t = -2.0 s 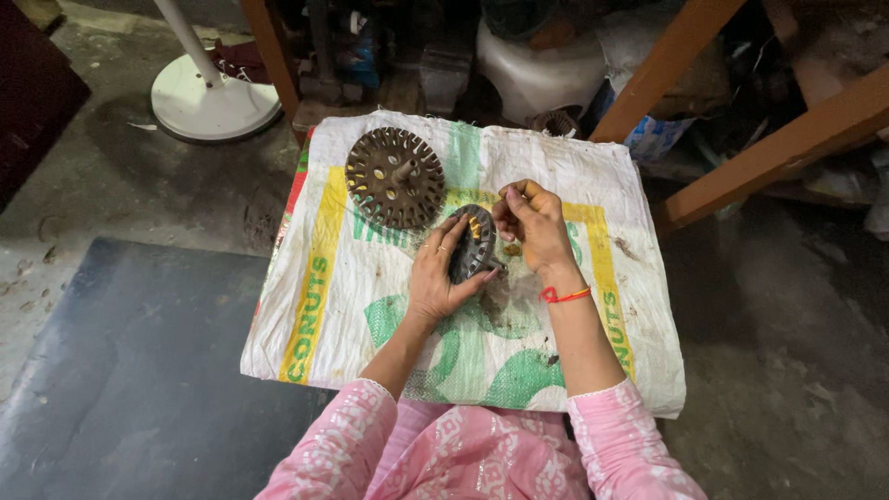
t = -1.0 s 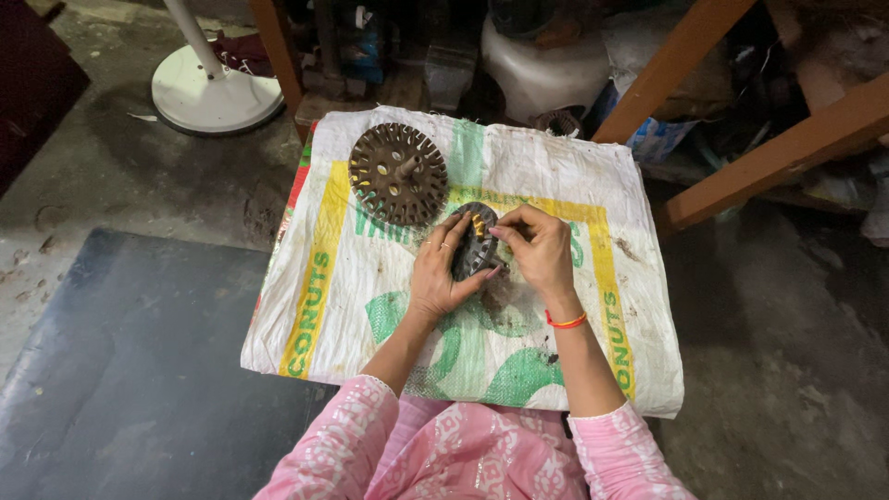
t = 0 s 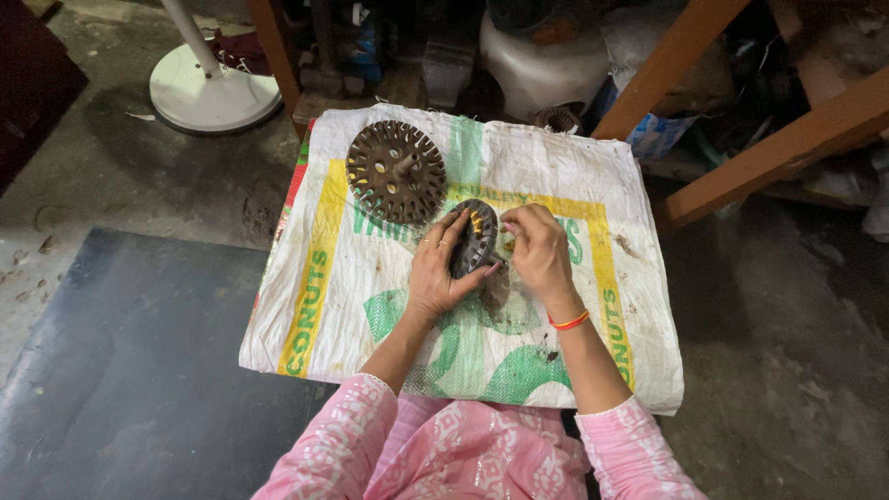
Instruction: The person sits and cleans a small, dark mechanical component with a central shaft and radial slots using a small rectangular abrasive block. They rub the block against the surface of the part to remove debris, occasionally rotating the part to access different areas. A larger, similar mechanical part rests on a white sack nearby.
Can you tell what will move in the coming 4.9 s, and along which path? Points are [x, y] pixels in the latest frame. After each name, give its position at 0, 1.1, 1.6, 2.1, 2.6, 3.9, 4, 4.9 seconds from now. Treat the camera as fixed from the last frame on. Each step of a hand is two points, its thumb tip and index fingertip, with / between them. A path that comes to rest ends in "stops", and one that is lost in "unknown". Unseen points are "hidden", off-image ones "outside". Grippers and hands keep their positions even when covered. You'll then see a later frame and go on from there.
right hand: [510, 220]/[505, 218] [512, 224]/[519, 222] [501, 212]/[508, 211] [520, 218]/[526, 217] [515, 237]/[515, 221] [516, 209]/[525, 207] [508, 216]/[518, 210] [516, 258]/[514, 251]

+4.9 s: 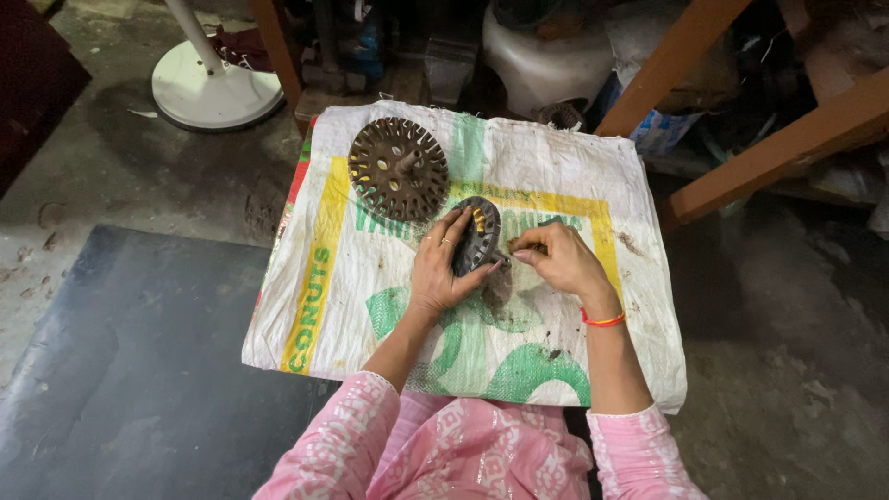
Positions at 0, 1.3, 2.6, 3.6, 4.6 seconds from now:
right hand: [519, 257]/[517, 250] [524, 207]/[519, 212] [520, 189]/[507, 199] [510, 233]/[513, 244] [499, 223]/[506, 237]

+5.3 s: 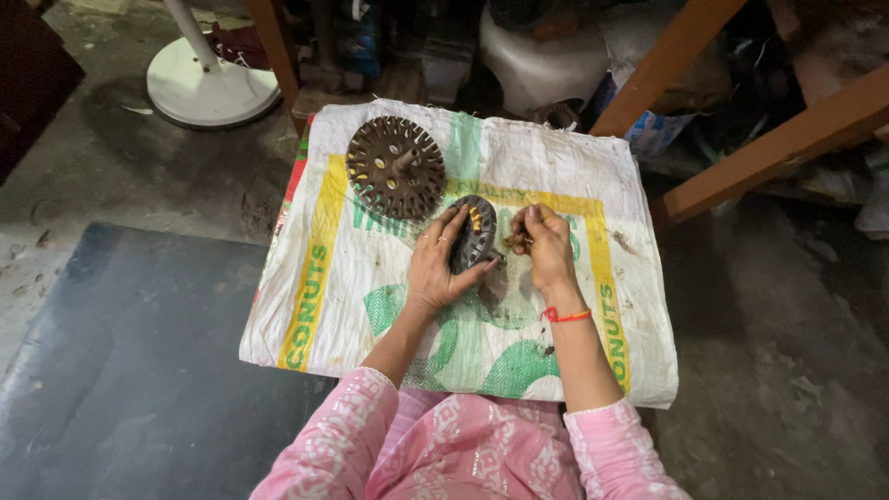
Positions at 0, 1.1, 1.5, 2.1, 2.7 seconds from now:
left hand: [491, 266]/[462, 207] [491, 266]/[461, 208] [490, 266]/[462, 206] [475, 228]/[463, 196] [486, 210]/[480, 184]
right hand: [529, 206]/[518, 220] [504, 238]/[503, 237] [526, 213]/[517, 225] [500, 190]/[481, 199] [488, 226]/[487, 177]

